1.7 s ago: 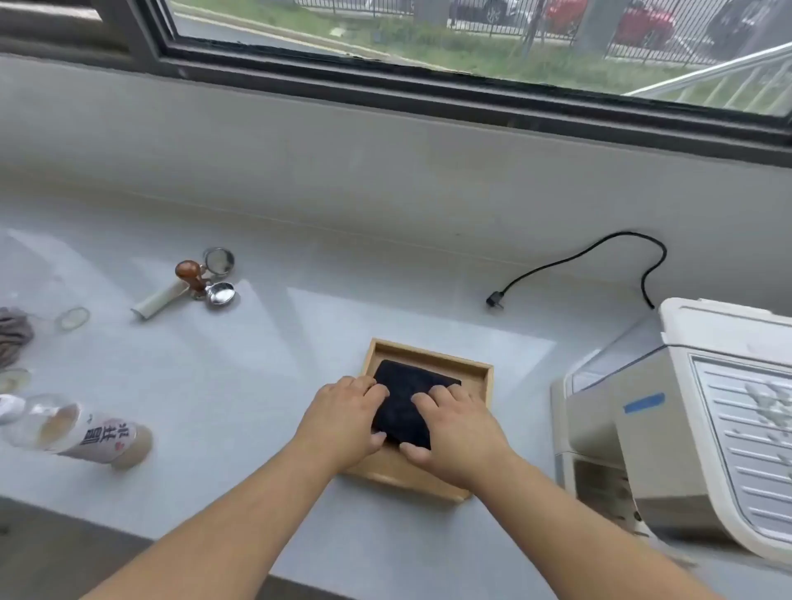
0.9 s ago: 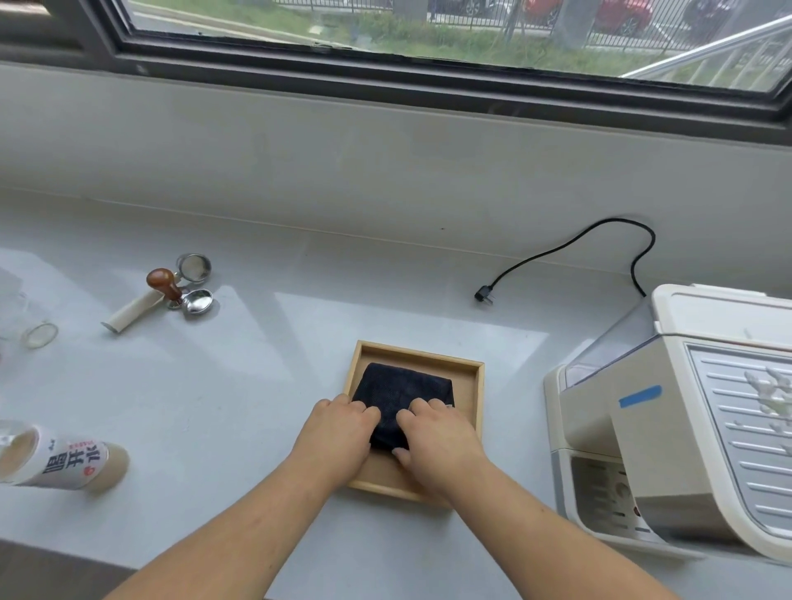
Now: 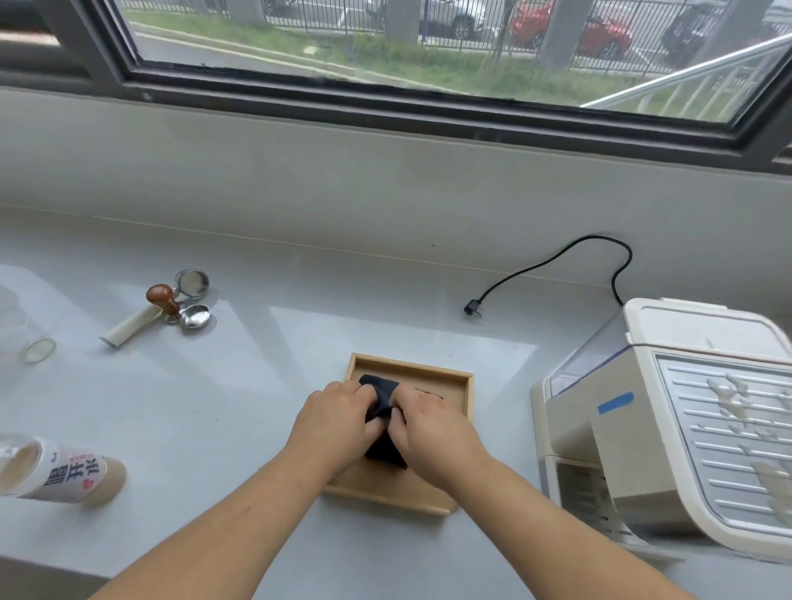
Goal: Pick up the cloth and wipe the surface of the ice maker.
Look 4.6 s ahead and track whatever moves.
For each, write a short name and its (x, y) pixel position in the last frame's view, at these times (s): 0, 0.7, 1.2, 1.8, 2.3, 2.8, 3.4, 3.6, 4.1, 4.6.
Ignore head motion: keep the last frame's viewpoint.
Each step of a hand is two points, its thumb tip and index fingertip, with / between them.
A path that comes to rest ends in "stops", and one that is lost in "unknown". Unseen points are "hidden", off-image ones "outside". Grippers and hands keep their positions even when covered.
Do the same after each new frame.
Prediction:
dark navy cloth: (384, 414) (481, 338) (682, 222) outside (722, 323) (772, 334) outside outside (777, 342) (776, 343)
left hand: (380, 416)/(367, 414) (392, 286)/(417, 275) (716, 124)/(749, 111) outside/(741, 238) (727, 333)/(732, 320) (749, 338)/(683, 302) (735, 345)/(692, 311) (700, 354)/(682, 311) (699, 345)/(687, 318) (692, 358)/(695, 316)
right hand: (397, 409)/(399, 413) (574, 286)/(546, 267) (711, 227)/(702, 185) outside (748, 312)/(721, 306) (719, 358)/(709, 350) outside outside (764, 363)/(763, 350) (732, 373)/(737, 369)

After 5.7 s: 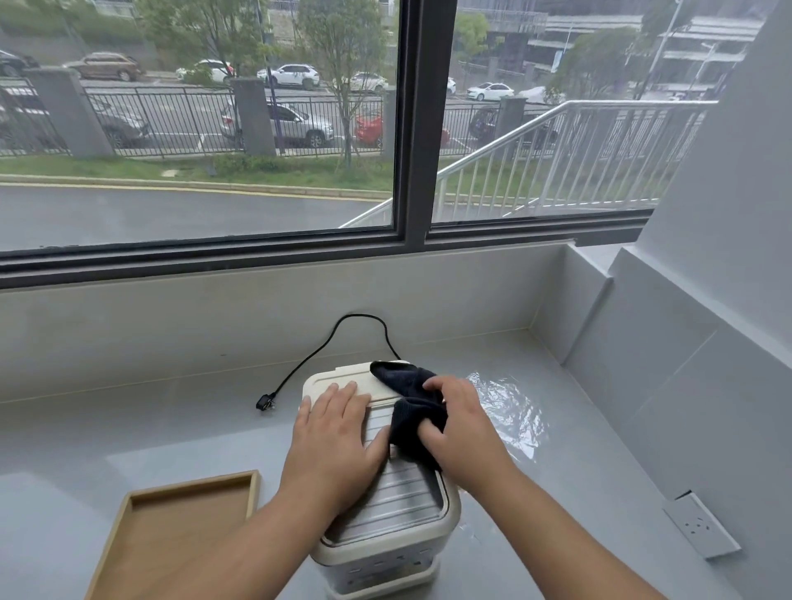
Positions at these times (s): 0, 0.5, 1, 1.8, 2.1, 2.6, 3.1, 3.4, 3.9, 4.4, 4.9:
dark navy cloth: (411, 408) (426, 378) (440, 448) (365, 506) (342, 484) (307, 491) (326, 429) (326, 404) (320, 395) (305, 478) (311, 536)
left hand: (384, 426)/(367, 390) (405, 435)/(367, 389) (405, 432)/(367, 390) (361, 420)/(361, 401) (302, 422)/(299, 440) (295, 455)/(298, 434) (301, 422)/(303, 405) (300, 396)/(301, 380) (299, 410)/(298, 403) (306, 498)/(307, 497) (303, 547)/(303, 543)
right hand: (424, 422)/(422, 389) (420, 371)/(419, 369) (442, 452)/(440, 444) (305, 577)/(316, 540) (282, 531)/(285, 503) (288, 456)/(292, 428) (363, 450)/(363, 442) (365, 454)/(363, 433) stops

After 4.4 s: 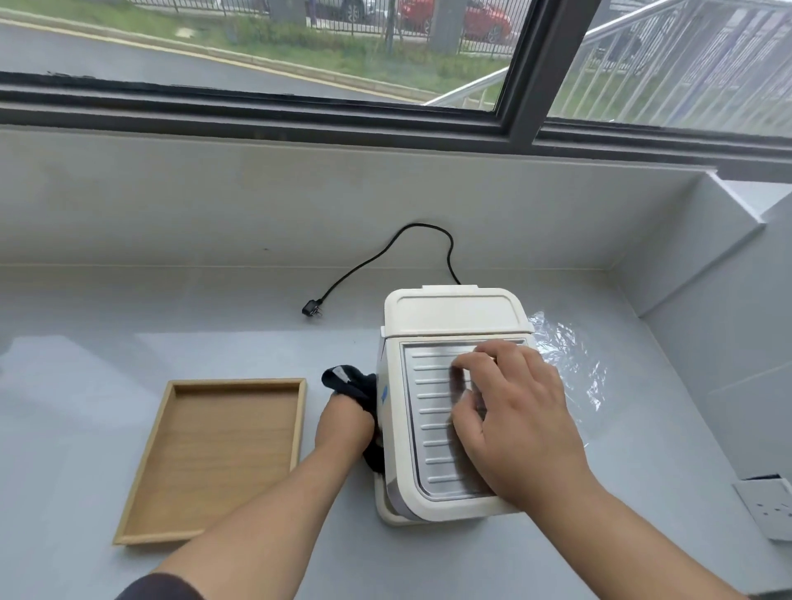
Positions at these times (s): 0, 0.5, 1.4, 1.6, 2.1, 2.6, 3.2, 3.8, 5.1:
dark navy cloth: (359, 396) (363, 452) (455, 520) (475, 516) (522, 496) (501, 491) (484, 402) (514, 357) (494, 367)
left hand: (360, 417)/(359, 415) (356, 464)/(354, 459) (450, 531)/(447, 537) (477, 530)/(481, 535) (547, 553)/(535, 564) (675, 461)/(662, 421) (540, 384)/(498, 319) (542, 383)/(497, 316) (445, 365)/(474, 364)
right hand: (474, 397)/(463, 374) (475, 399)/(465, 375) (588, 516)/(589, 493) (513, 551)/(509, 506) (508, 535)/(507, 523) (532, 456)/(523, 445) (502, 415)/(488, 404) (525, 341)/(511, 325) (471, 441)/(463, 446)

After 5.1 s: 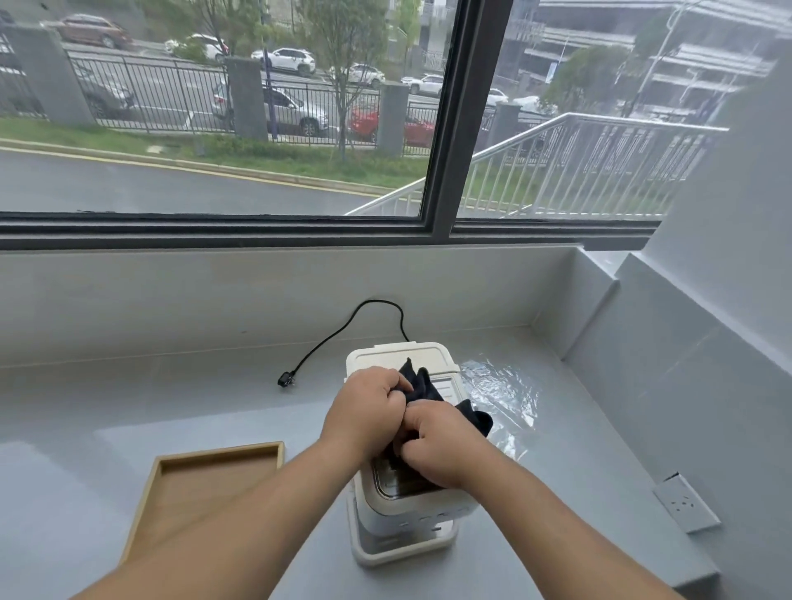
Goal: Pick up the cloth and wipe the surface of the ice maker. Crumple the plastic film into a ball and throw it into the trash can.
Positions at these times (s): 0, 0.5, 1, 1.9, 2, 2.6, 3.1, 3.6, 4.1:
dark navy cloth: (431, 398) (417, 413) (439, 403) stops
clear plastic film: (499, 402) (499, 402) (499, 402) (499, 402) (499, 402) (499, 402) (499, 402) (525, 400) (600, 445)
left hand: (391, 396)/(413, 395) (396, 385)/(399, 354) (488, 421)/(479, 350) (565, 408)/(546, 361) (563, 411)/(543, 366) (537, 427)/(517, 390) (521, 432)/(502, 398) (536, 433)/(527, 396) (603, 427)/(610, 401)
right hand: (414, 449)/(408, 452) (444, 429)/(427, 406) (518, 433)/(541, 386) (571, 422)/(577, 393) (570, 424)/(574, 397) (541, 427)/(544, 402) (523, 435)/(524, 416) (554, 413)/(556, 420) (612, 428)/(594, 425)

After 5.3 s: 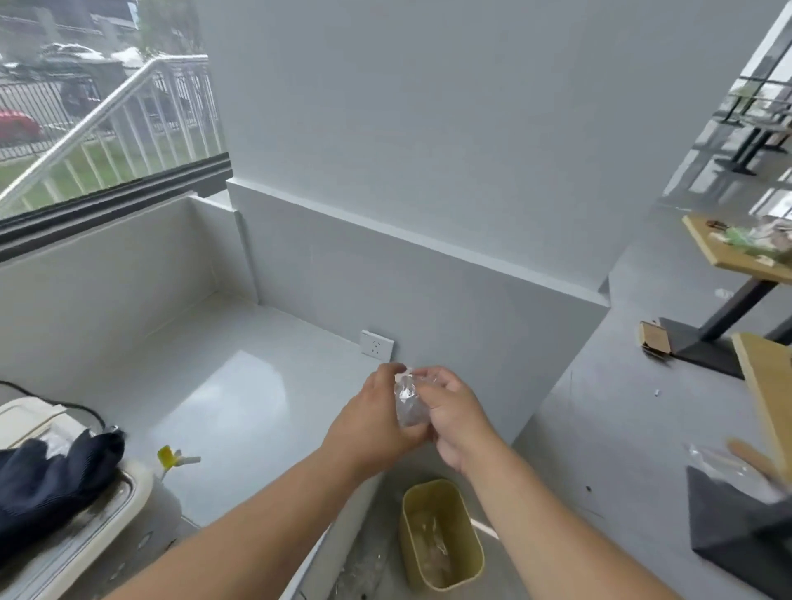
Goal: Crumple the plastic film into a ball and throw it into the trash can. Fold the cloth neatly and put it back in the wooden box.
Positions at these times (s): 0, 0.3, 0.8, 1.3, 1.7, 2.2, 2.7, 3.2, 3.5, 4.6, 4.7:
clear plastic film: (411, 398) (450, 415) (443, 454) (432, 482) (426, 500) (427, 516) stops
left hand: (431, 422)/(405, 371) (469, 417)/(451, 390) (448, 448)/(423, 404) (397, 458)/(389, 433) (397, 459)/(387, 433) (396, 460)/(384, 437) (397, 459)/(383, 440) (396, 459)/(383, 442) (396, 458)/(383, 438) (400, 374)/(377, 337) (396, 367)/(371, 327)
right hand: (409, 383)/(408, 377) (458, 397)/(452, 391) (450, 443)/(459, 429) (441, 481)/(444, 467) (430, 498)/(438, 484) (428, 509)/(440, 496) (424, 513)/(436, 492) (420, 505)/(434, 481) (423, 500)/(437, 473) (427, 369)/(432, 337) (420, 360)/(427, 326)

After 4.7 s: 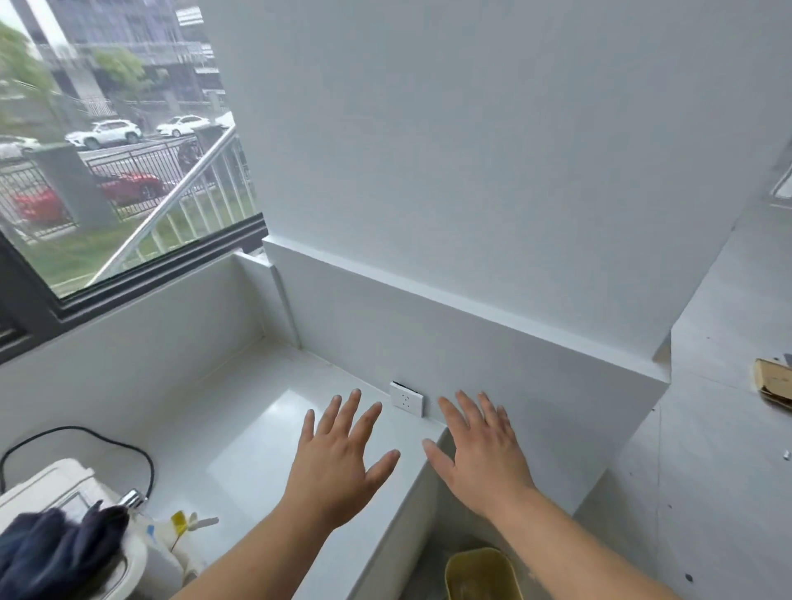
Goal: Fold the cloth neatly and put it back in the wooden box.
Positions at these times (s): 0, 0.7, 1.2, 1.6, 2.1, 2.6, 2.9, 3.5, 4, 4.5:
dark navy cloth: (59, 550) (59, 550) (59, 550) (59, 550) (59, 556) (64, 561) (58, 559) outside outside outside
left hand: (396, 449)/(376, 397) (244, 435)/(223, 373) (70, 499)/(45, 432) outside outside outside outside outside outside unknown
right hand: (425, 440)/(441, 395) (285, 415)/(309, 356) (122, 466)/(156, 390) (0, 541)/(47, 448) outside/(41, 551) outside/(45, 541) (21, 573)/(43, 539) outside outside outside

